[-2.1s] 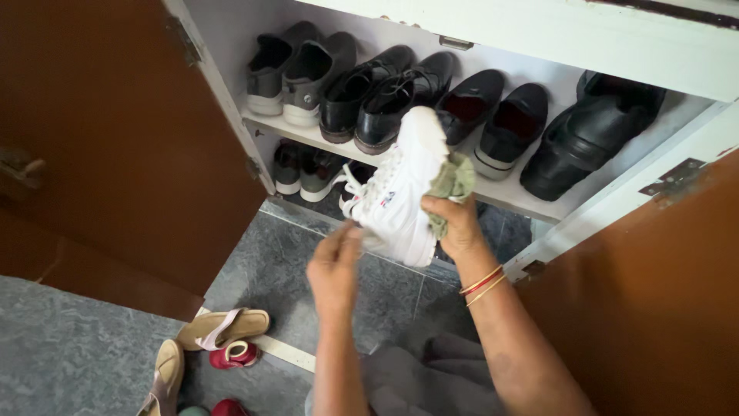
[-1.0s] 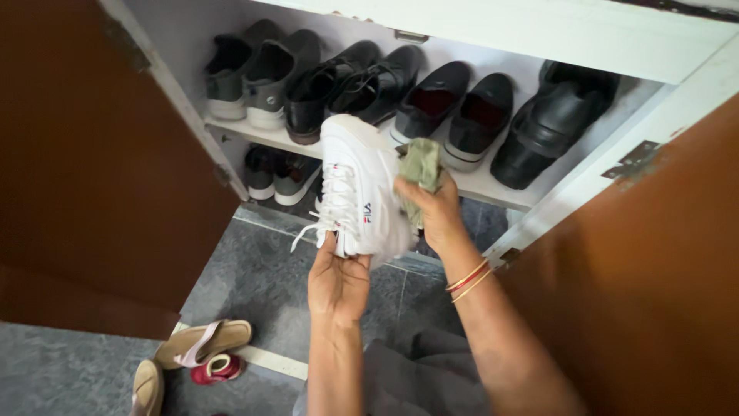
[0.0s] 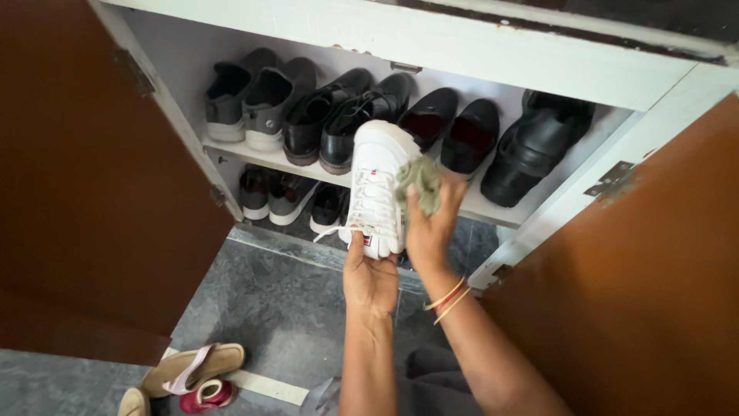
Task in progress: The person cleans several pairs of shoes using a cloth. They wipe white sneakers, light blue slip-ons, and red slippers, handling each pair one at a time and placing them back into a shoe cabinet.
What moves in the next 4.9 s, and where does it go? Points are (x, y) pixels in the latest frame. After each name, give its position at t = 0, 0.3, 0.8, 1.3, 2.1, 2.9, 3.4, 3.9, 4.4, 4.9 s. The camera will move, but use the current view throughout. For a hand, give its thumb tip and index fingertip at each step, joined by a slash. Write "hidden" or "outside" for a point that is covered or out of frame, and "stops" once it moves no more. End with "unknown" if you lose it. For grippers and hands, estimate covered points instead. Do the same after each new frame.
white Fila sneaker: (379, 188) (321, 195) (320, 241) (351, 239) (372, 217) (420, 233) (429, 233) (429, 229) (441, 233) (450, 224)
olive green cloth: (419, 183) (372, 228) (331, 269) (374, 288) (392, 256) (432, 265) (440, 263) (409, 269) (437, 258) (443, 250)
left hand: (354, 230)/(365, 213) (312, 238)/(309, 221) (308, 262)/(312, 247) (322, 242)/(342, 236) (376, 223)/(381, 221) (422, 244)/(400, 248) (432, 266)/(412, 245) (396, 259)/(392, 248) (406, 246)/(403, 243) (394, 243)/(380, 218)
right hand: (411, 189)/(423, 177) (368, 230)/(376, 221) (320, 269)/(329, 262) (349, 272)/(365, 278) (387, 233)/(393, 213) (441, 238)/(446, 223) (441, 238)/(461, 225) (406, 244)/(424, 254) (450, 235)/(461, 240) (455, 232)/(472, 228)

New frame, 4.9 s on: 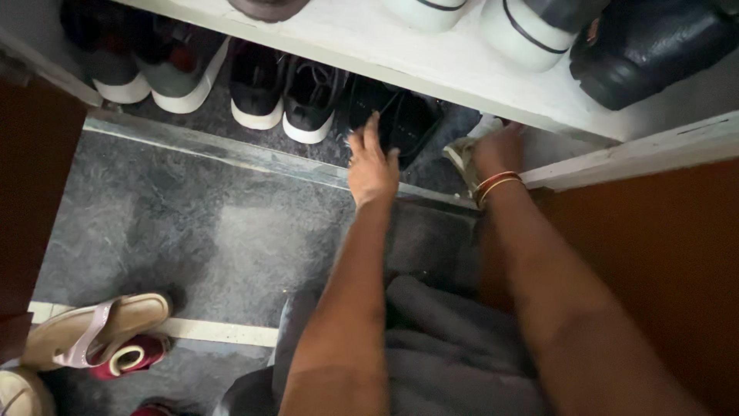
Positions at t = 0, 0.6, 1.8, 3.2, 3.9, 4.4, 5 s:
white Fila sneaker: (487, 127) (502, 136) stops
olive green cloth: (464, 162) (383, 190) (404, 186) (411, 193) (255, 294) outside outside
black sneaker with white sole: (257, 87) (257, 87) (242, 76) (261, 98) stops
left hand: (395, 156)/(372, 117) (363, 140)/(355, 136) (231, 82)/(222, 111) (313, 121)/(283, 138) outside outside outside
right hand: (488, 135)/(509, 127) (381, 164)/(397, 161) (384, 155)/(401, 141) (385, 159)/(414, 122) (243, 288)/(224, 258) outside outside

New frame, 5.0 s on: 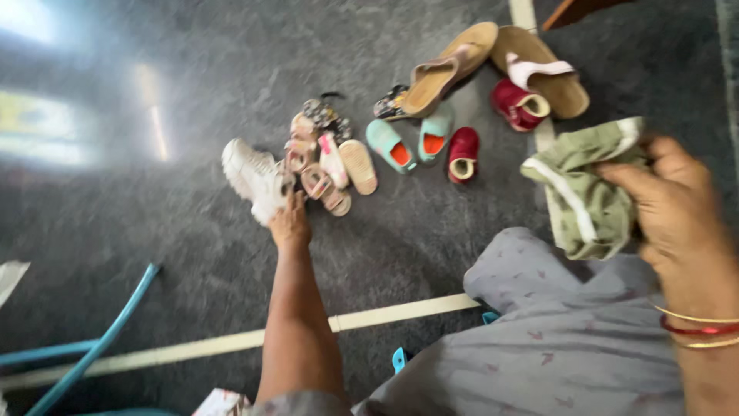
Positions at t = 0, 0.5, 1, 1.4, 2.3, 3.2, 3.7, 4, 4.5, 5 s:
white Fila sneaker: (255, 180) (255, 198) (249, 204) (302, 166) outside outside outside outside outside outside
olive green cloth: (583, 185) (589, 171) (630, 176) (631, 167) outside outside outside outside outside outside
left hand: (299, 212)/(299, 192) (292, 213)/(275, 217) (239, 221)/(262, 209) (287, 208)/(300, 200) outside outside outside outside outside outside
right hand: (605, 164)/(611, 140) (607, 151)/(609, 129) (654, 160)/(657, 133) (655, 153)/(658, 127) outside outside outside outside outside outside

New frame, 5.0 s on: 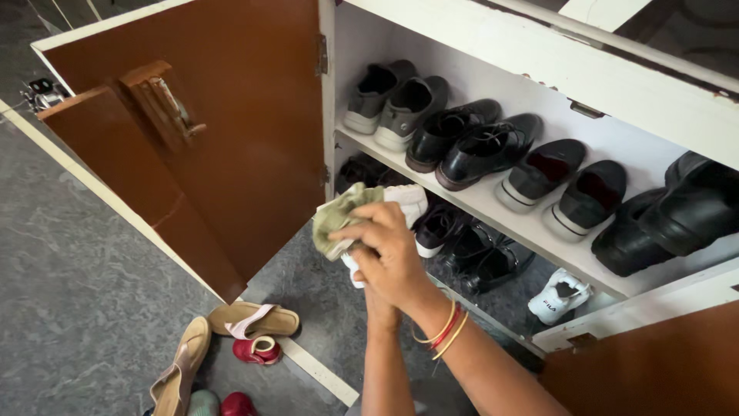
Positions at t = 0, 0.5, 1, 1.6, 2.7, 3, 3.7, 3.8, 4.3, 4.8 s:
white Fila sneaker: (387, 214) (360, 206) (370, 206) (354, 212) (349, 238) (356, 239) (348, 242) (342, 238) (334, 243) (339, 247)
olive green cloth: (343, 220) (324, 242) (335, 237) (378, 205) (391, 191) (403, 175) (386, 203) (381, 204) (368, 221) (365, 219)
left hand: (359, 273)/(374, 238) (311, 276)/(342, 236) (311, 274)/(344, 235) (306, 273)/(338, 231) (338, 266)/(357, 239) (334, 262)/(353, 236) (341, 267)/(357, 243) stops
right hand: (363, 245)/(349, 233) (335, 275)/(325, 267) (348, 249)/(340, 243) (388, 221)/(384, 217) (369, 237)/(367, 227) (393, 212)/(389, 201) (391, 220)/(390, 202) (387, 230)/(384, 213) (383, 252)/(379, 236) (384, 262)/(380, 244)

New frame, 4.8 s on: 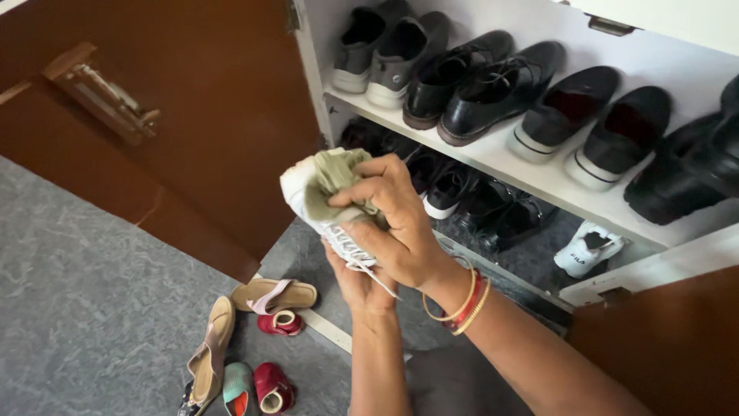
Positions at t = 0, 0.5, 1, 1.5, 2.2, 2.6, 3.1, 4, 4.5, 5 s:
white Fila sneaker: (327, 214) (347, 200) (344, 198) (357, 182) (384, 211) (415, 184) (399, 188) (356, 206) (377, 217) (374, 218)
olive green cloth: (338, 185) (380, 164) (396, 173) (353, 213) (411, 248) (435, 262) (421, 270) (357, 205) (367, 184) (363, 197)
left hand: (329, 233)/(347, 207) (326, 240)/(350, 209) (322, 242)/(344, 210) (336, 235)/(357, 209) (368, 227)/(393, 206) (367, 223)/(411, 207) (389, 226)/(403, 232) (371, 242)/(378, 226) (366, 237)/(386, 250) (359, 245)/(384, 242)
right hand: (365, 231)/(358, 212) (372, 208)/(377, 187) (378, 217)/(373, 203) (364, 238)/(347, 229) (449, 221)/(400, 212) (454, 216)/(427, 206) (444, 212)/(455, 202) (365, 222)/(365, 187) (383, 192)/(360, 160) (360, 207)/(353, 181)

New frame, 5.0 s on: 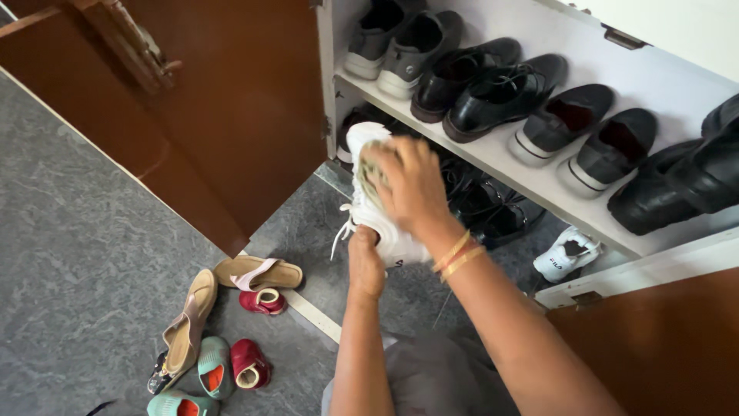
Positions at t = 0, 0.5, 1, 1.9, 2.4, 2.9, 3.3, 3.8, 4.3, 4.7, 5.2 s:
white Fila sneaker: (375, 202) (350, 205) (368, 211) (373, 202) (352, 208) (385, 194) (363, 179) (392, 180) (451, 212) (450, 200) (418, 191)
olive green cloth: (373, 176) (385, 223) (380, 221) (411, 196) (403, 217) (455, 207) (403, 206) (421, 191) (513, 204) (505, 203) (475, 202)
left hand: (358, 227)/(381, 227) (315, 222)/(358, 194) (339, 224)/(361, 206) (344, 220)/(366, 196) (334, 213)/(355, 193) (391, 215)/(388, 193) (374, 209)/(398, 224) (420, 248)/(411, 249) (435, 266)/(432, 267) (431, 259)/(429, 243) (409, 249)/(408, 217)
right hand: (368, 185)/(364, 159) (379, 234)/(385, 214) (386, 233)/(394, 208) (413, 212)/(429, 193) (400, 220)/(409, 212) (462, 192)/(459, 189) (405, 229)/(407, 210) (408, 196)/(426, 179) (505, 172)/(520, 157) (494, 178)/(498, 169) (472, 177)/(478, 157)

